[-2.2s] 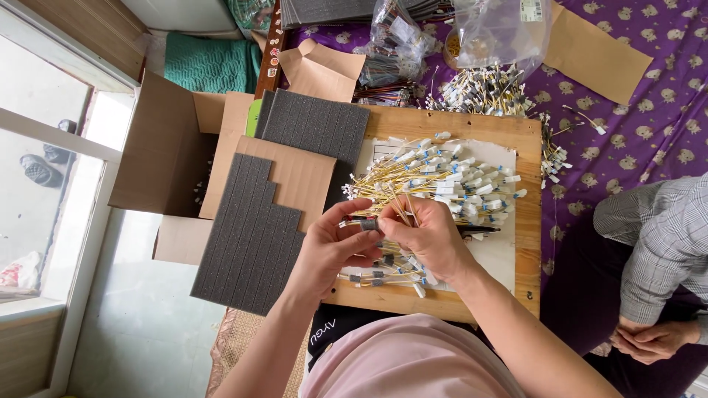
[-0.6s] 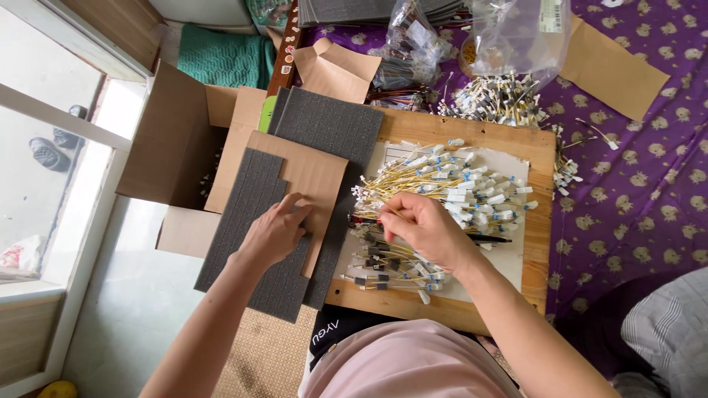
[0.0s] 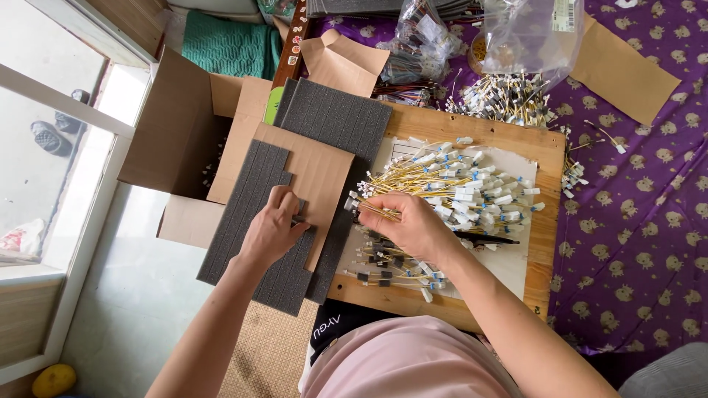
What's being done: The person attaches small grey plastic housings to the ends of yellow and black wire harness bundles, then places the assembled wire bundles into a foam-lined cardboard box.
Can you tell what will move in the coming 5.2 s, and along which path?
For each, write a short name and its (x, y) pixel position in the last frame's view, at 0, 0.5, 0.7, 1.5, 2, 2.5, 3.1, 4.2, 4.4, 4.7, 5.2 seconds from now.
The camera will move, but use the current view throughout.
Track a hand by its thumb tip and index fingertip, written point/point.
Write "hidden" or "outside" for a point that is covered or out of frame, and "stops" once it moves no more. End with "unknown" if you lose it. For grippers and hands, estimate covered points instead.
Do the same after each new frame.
bunch of yellow wires with white connectors: (382, 212) (387, 208) (387, 207) (394, 212) (395, 212) (404, 207) (419, 215) (450, 199) (449, 189) (404, 198) (379, 213)
grey foam strip: (301, 220) (310, 205) (317, 205) (373, 229) (375, 226) (375, 218) (382, 225) (381, 237) (369, 238) hidden hidden
left hand: (304, 226)/(292, 216) (323, 208)/(297, 208) (329, 208)/(306, 209) (368, 237)/(364, 235) (372, 221)/(367, 229) (354, 221)/(388, 233) (390, 235)/(381, 209) (376, 247)/(384, 233) (367, 250)/(374, 236) (294, 224)/(303, 205) (294, 222)/(286, 218)
right hand: (362, 213)/(360, 212) (366, 207)/(367, 205) (367, 208)/(368, 211) (385, 222)/(378, 212) (384, 222)/(382, 213) (386, 215)/(389, 216) (395, 229)/(395, 229) (428, 180)/(419, 168) (443, 172)/(429, 157) (392, 204)/(382, 187) (368, 215)/(368, 217)

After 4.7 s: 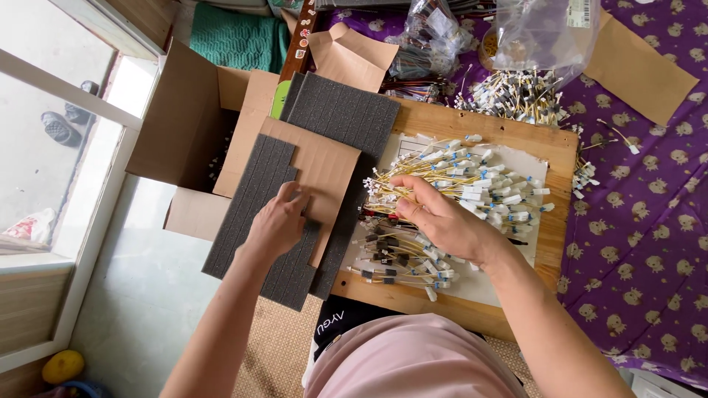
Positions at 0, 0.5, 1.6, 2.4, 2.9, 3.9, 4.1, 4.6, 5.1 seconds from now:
bunch of yellow wires with white connectors: (412, 197) (385, 211) (402, 213) (419, 218) (426, 222) hidden hidden hidden hidden
grey foam strip: hidden (296, 218) (378, 221) (384, 212) (384, 218) (380, 236) hidden hidden hidden
grey foam strip: hidden hidden hidden hidden hidden hidden hidden (288, 164) (323, 206)
left hand: (299, 220)/(309, 201) (299, 218)/(292, 213) (374, 225)/(370, 228) (356, 198)/(387, 214) (374, 222)/(380, 204) (387, 250)/(387, 227) (287, 174)/(297, 167) (285, 165)/(285, 150) (331, 211)/(321, 200)
right hand: (399, 202)/(390, 185) (375, 213)/(374, 215) (389, 218)/(390, 214) (396, 225)/(403, 227) (398, 225)/(399, 225) (432, 182)/(419, 176) (406, 205)/(392, 198) (376, 215)/(371, 217) (391, 219)/(379, 212)

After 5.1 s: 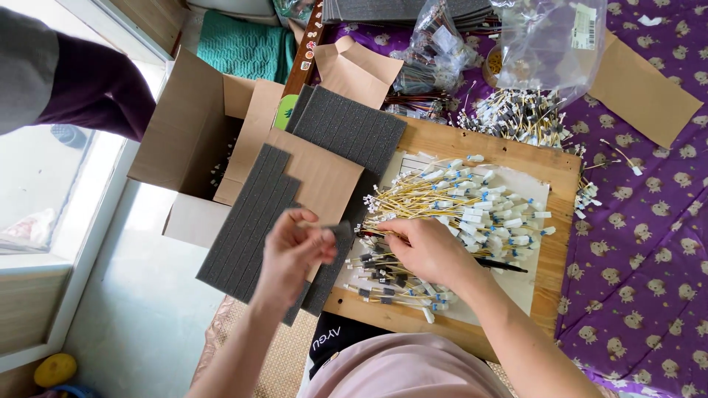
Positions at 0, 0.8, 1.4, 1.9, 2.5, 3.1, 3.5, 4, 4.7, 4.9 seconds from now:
handful of yellow wires with white connectors: hidden hidden hidden hidden hidden hidden hidden (422, 165) (455, 108) (410, 146)
grey foam strip: (321, 226) (377, 243) (378, 241) (381, 232) (382, 245) (389, 258) (391, 277) hidden hidden hidden
left hand: (328, 231)/(319, 218) (370, 250)/(367, 251) (374, 243)/(375, 258) (345, 218)/(384, 235) (355, 225)/(377, 221) (392, 275)/(387, 252) (385, 273)/(390, 256) (338, 271)/(344, 267) (333, 222)/(337, 217) (349, 116)/(340, 85)
right hand: (389, 242)/(378, 233) (394, 241)/(381, 213) (390, 241)/(385, 237) (395, 247)/(394, 252) (398, 257)/(391, 263) (392, 276)/(391, 284) (418, 181)/(410, 175) (416, 175)/(423, 186) (442, 130)/(430, 153) (398, 148)/(404, 186)

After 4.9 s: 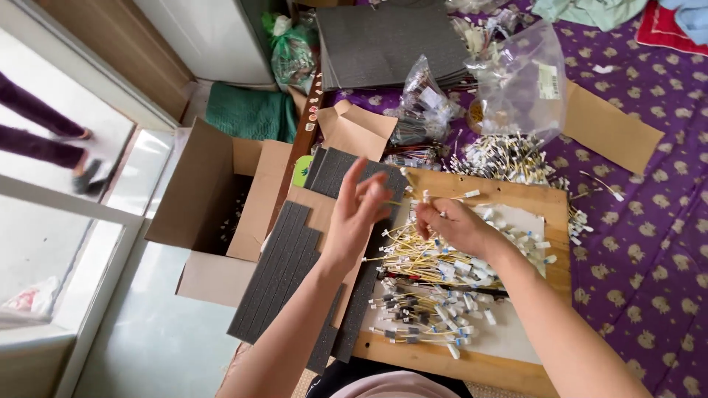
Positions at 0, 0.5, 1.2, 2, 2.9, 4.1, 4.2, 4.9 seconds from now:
handful of yellow wires with white connectors: (426, 203) (415, 202) (455, 187) (534, 226) (424, 278) stops
grey foam strip: hidden hidden hidden hidden hidden (378, 302) (387, 298) (396, 289)
left hand: (378, 186)/(363, 159) (416, 165)/(434, 155) (409, 227)/(411, 207) (377, 220)/(376, 222) (304, 229)/(314, 212) (371, 314)/(369, 307) (386, 308)/(381, 306) (398, 296)/(392, 299)
right hand: (415, 205)/(422, 236) (391, 192)/(392, 227) (432, 168)/(416, 170) (539, 182)/(527, 160) (410, 283)/(417, 272) (402, 290)/(399, 284) (404, 288)/(400, 281) (408, 287)/(399, 273)

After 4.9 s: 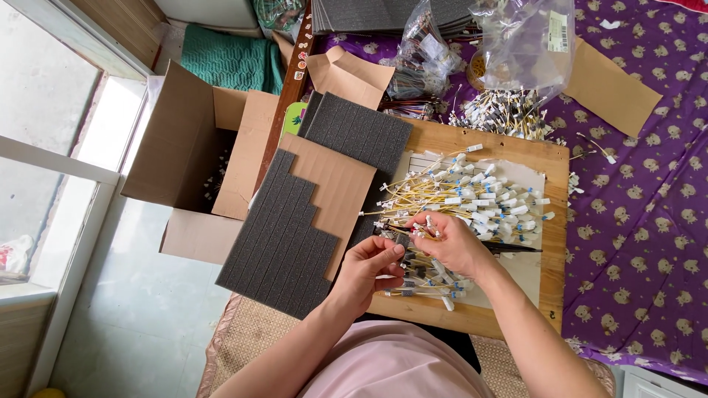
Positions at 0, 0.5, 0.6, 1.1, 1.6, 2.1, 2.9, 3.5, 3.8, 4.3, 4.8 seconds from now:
handful of yellow wires with white connectors: (428, 231) (431, 232) (432, 230) (443, 235) (439, 237) (455, 257) (445, 242) (439, 241) (418, 231) (414, 226) (423, 224)
grey foam strip: hidden hidden hidden hidden hidden hidden (309, 200) (309, 208) (312, 198) (378, 202) (366, 206)
left hand: (403, 247)/(395, 251) (403, 231)/(393, 239) (400, 236)/(389, 240) (401, 244)/(407, 234) (381, 219)/(392, 195) (407, 252)/(406, 218) (304, 212)/(313, 187) (305, 212)/(303, 194) (318, 212)/(305, 198) (388, 221)/(373, 202) (364, 218)/(355, 213)
right hand: (414, 238)/(405, 224) (419, 241)/(410, 225) (419, 241)/(415, 227) (423, 243)/(420, 235) (417, 244)/(412, 244) (427, 233)/(415, 243) (427, 230)/(412, 210) (417, 224)/(402, 208) (398, 223)/(395, 227) (396, 231)/(393, 225) (406, 235)/(408, 230)

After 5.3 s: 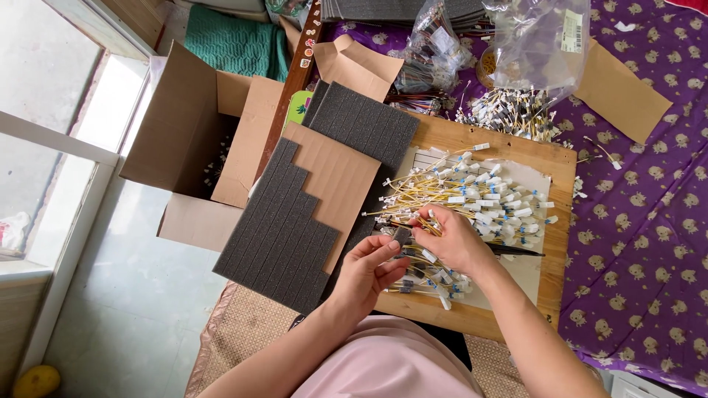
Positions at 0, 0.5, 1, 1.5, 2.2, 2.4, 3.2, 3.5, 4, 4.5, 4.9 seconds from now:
handful of yellow wires with white connectors: (430, 224) (434, 226) (434, 226) (441, 222) (460, 239) (465, 250) (485, 258) (499, 247) (454, 240) (424, 223) (426, 221)
grey foam strip: (402, 237) (405, 235) (407, 231) (405, 224) (414, 240) (418, 238) (411, 249) (410, 256) hidden hidden hidden
grey foam strip: hidden hidden hidden hidden hidden hidden hidden hidden hidden (309, 215) (358, 223)
left hand: (397, 245)/(392, 244) (400, 241)/(394, 243) (407, 228)/(396, 238) (390, 219)/(415, 234) (420, 250)/(416, 228) (402, 227)/(413, 222) (419, 256)/(421, 243) (409, 263)/(417, 250) (313, 219)/(320, 204) (317, 223)/(303, 209) (360, 227)/(342, 202)
right hand: (414, 234)/(413, 229) (419, 235)/(418, 233) (418, 233)/(417, 228) (418, 225)/(420, 230) (431, 244)/(430, 249) (435, 247)/(436, 250) (461, 224)/(440, 235) (483, 225)/(471, 207) (428, 235)/(422, 235) (405, 228)/(401, 225) (410, 234)/(408, 230)

